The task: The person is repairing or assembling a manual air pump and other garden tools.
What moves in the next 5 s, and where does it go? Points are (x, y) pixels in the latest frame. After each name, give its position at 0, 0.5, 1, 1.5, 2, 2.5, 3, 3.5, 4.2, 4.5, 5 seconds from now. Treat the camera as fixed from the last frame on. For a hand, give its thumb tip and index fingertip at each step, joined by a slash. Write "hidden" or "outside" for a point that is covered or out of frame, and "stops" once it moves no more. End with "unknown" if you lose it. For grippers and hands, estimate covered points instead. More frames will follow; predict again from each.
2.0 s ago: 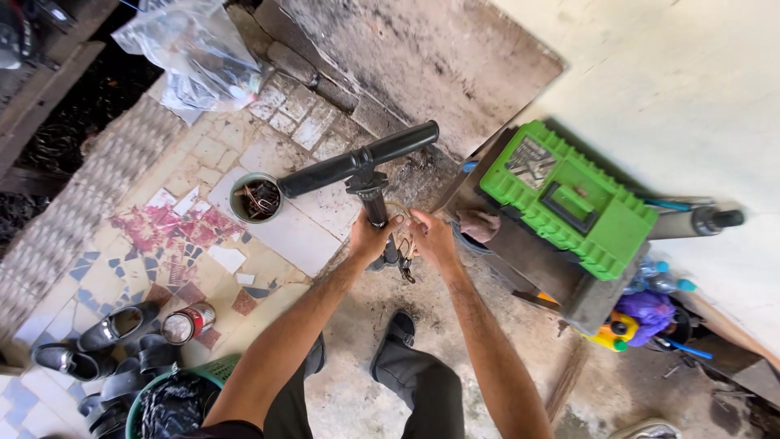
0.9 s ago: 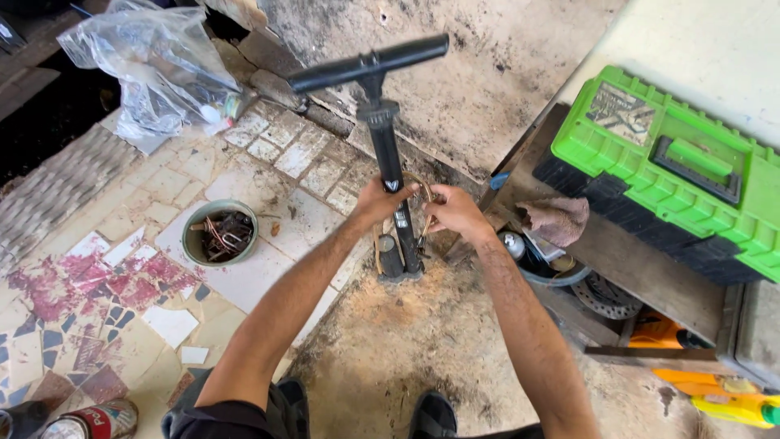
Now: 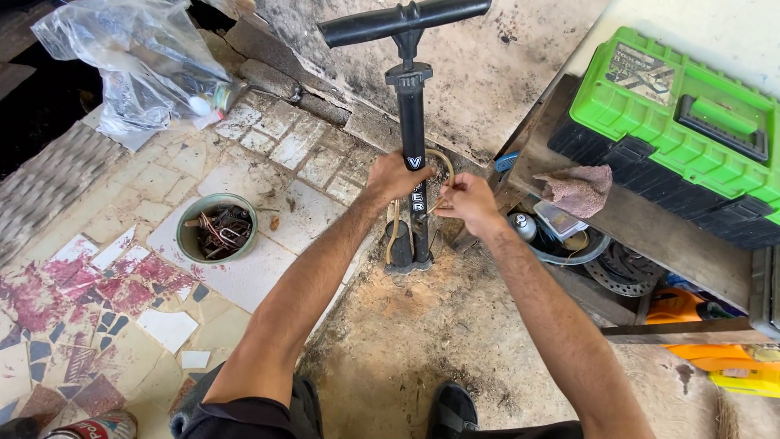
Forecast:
black floor air pump: (413, 144) (416, 141) (427, 136) (428, 132) (450, 137) (450, 130) (453, 129) (467, 122) (502, 98) (514, 91) (521, 80)
left hand: (430, 169)/(418, 160) (432, 167)/(419, 162) (440, 167)/(424, 164) (429, 163)/(416, 145) (436, 171)/(424, 144) (456, 158)/(442, 133) (461, 163)/(455, 140) (470, 153)/(462, 124) (496, 118)/(496, 87) (507, 112)/(509, 81) (514, 103)/(513, 72)
right hand: (441, 192)/(439, 190) (429, 191)/(434, 192) (419, 188)/(425, 191) (431, 172)/(434, 172) (435, 183)/(449, 154) (435, 184)/(449, 159) (447, 178)/(458, 151) (469, 114)/(485, 89) (508, 67)/(520, 66) (522, 60)/(532, 55) (529, 61)/(533, 50)

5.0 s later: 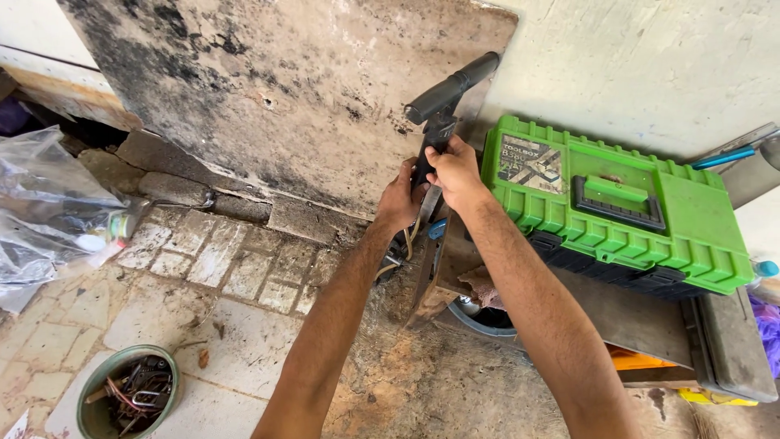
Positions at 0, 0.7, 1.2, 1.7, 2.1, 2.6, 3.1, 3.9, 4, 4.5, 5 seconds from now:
black floor air pump: (425, 165) (446, 163) (449, 163) (444, 163) (447, 160) (437, 181) stops
small green bucket of metal scraps: (128, 394) (128, 394) (128, 394) (128, 394) (128, 394) (128, 394) (128, 394) (128, 394) (99, 391) (121, 386) (237, 341)
left hand: (426, 186)/(416, 158) (441, 192)/(433, 162) (436, 199)/(434, 173) (429, 204)/(423, 180) (420, 216)/(416, 199) (373, 249)/(368, 233) (202, 326)/(198, 311) (104, 426)/(76, 433) (104, 427)/(81, 428) (120, 425)/(101, 417) (221, 375)/(210, 360)
right hand: (426, 149)/(427, 137) (433, 181)/(462, 155) (431, 186)/(462, 150) (447, 163)/(468, 125) (443, 175)/(459, 137) (407, 209)/(411, 175) (277, 311)/(270, 282) (184, 398)/(185, 365) (182, 396)/(189, 363) (164, 378)/(187, 345) (267, 342)/(282, 308)

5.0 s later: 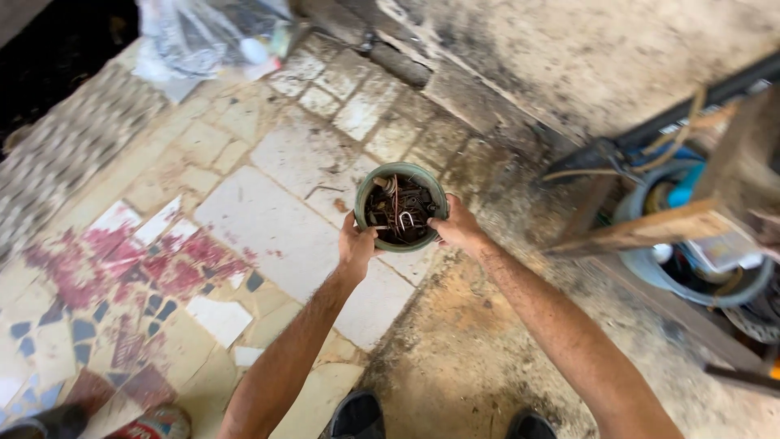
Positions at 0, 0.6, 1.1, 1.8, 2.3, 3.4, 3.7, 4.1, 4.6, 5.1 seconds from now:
small green bucket of metal scraps: (401, 207) (528, 214) (538, 213) (496, 207) stops
red paint can: (152, 427) (152, 427) (152, 427) (152, 427) (152, 427) outside outside (109, 436) (117, 400) (154, 333)
left hand: (373, 232)/(362, 213) (498, 226)/(490, 201) (511, 226)/(498, 202) (460, 241)/(447, 222) (327, 266)/(314, 245) outside outside outside outside/(40, 425) (155, 389)/(83, 329)
right hand: (429, 222)/(449, 193) (541, 244)/(559, 234) (546, 252)/(563, 240) (501, 271)/(502, 242) (382, 269)/(363, 235) outside outside outside (135, 433)/(55, 403) (166, 381)/(88, 315)

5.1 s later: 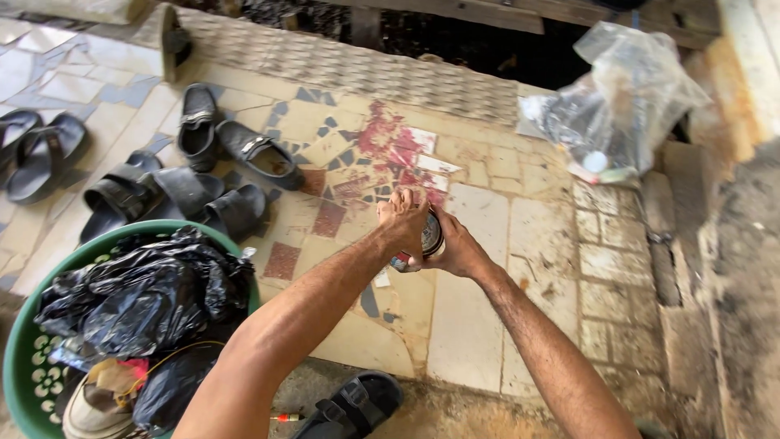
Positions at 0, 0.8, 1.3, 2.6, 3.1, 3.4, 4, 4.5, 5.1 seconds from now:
red paint can: (418, 239) (511, 303) (563, 357) outside outside outside outside outside outside
left hand: (407, 265)/(421, 203) (502, 335)/(541, 272) (549, 385)/(607, 339) outside outside outside outside outside outside
right hand: (414, 269)/(435, 202) (508, 341)/(550, 281) (551, 399)/(614, 351) outside outside outside outside outside outside

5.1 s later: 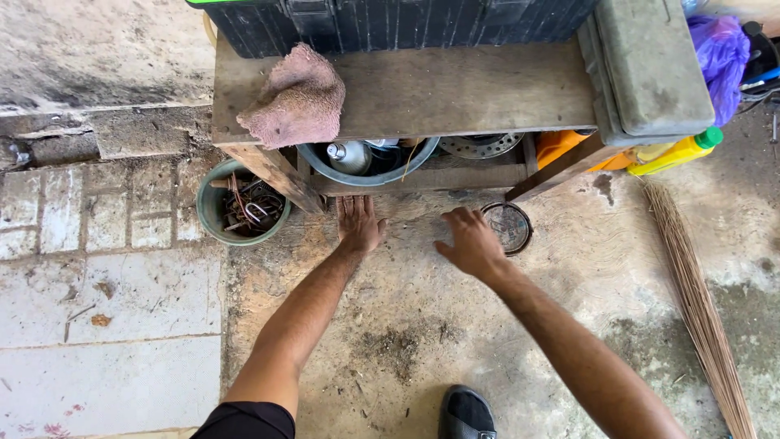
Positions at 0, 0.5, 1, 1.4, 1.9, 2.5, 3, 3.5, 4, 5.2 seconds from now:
green-handled hedge shears: hidden hidden (370, 209) (389, 206) (403, 213) (433, 224) (433, 223) (439, 216) stops
left hand: (388, 221)/(367, 188) (374, 221)/(362, 198) (363, 220)/(362, 198) (359, 236)/(363, 212) (370, 275)/(373, 240) (389, 256)/(387, 229) (376, 236)/(357, 198) (372, 221)/(351, 198) (376, 224)/(355, 199) (361, 227)/(356, 205)
right hand: (437, 248)/(445, 217) (415, 248)/(418, 228) (412, 247)/(414, 229) (404, 245)/(409, 224) (389, 239)/(390, 238) (416, 253)/(420, 246) (425, 245)/(441, 230) (435, 233)/(439, 223) (425, 228)/(438, 215) (431, 219)/(442, 205)

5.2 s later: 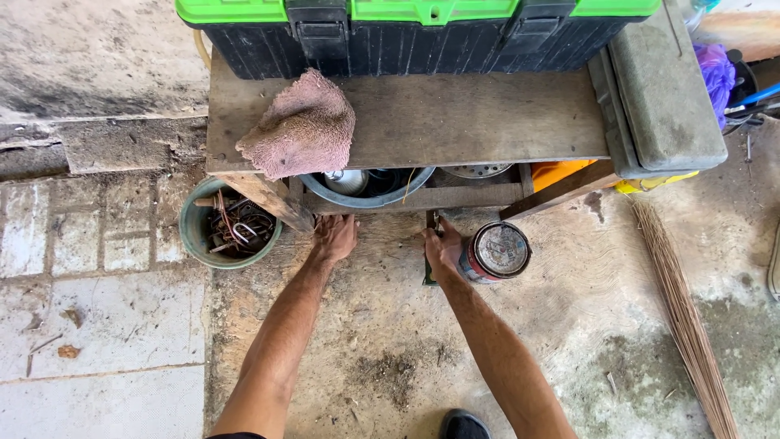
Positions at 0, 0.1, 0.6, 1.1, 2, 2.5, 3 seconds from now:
green-handled hedge shears: (433, 222) (434, 222) (423, 218) (407, 221) (318, 292) (217, 311) (98, 351)
left hand: (353, 235)/(348, 211) (360, 229)/(350, 213) (362, 239)/(356, 216) (376, 263)/(359, 251) (249, 340)/(238, 314) (151, 389)/(177, 375) outside/(83, 409)
right hand: (426, 228)/(437, 214) (428, 227)/(438, 213) (420, 235)/(434, 223) (408, 250)/(409, 249) (297, 275)/(310, 292) (177, 310)/(233, 297) (32, 368)/(93, 352)

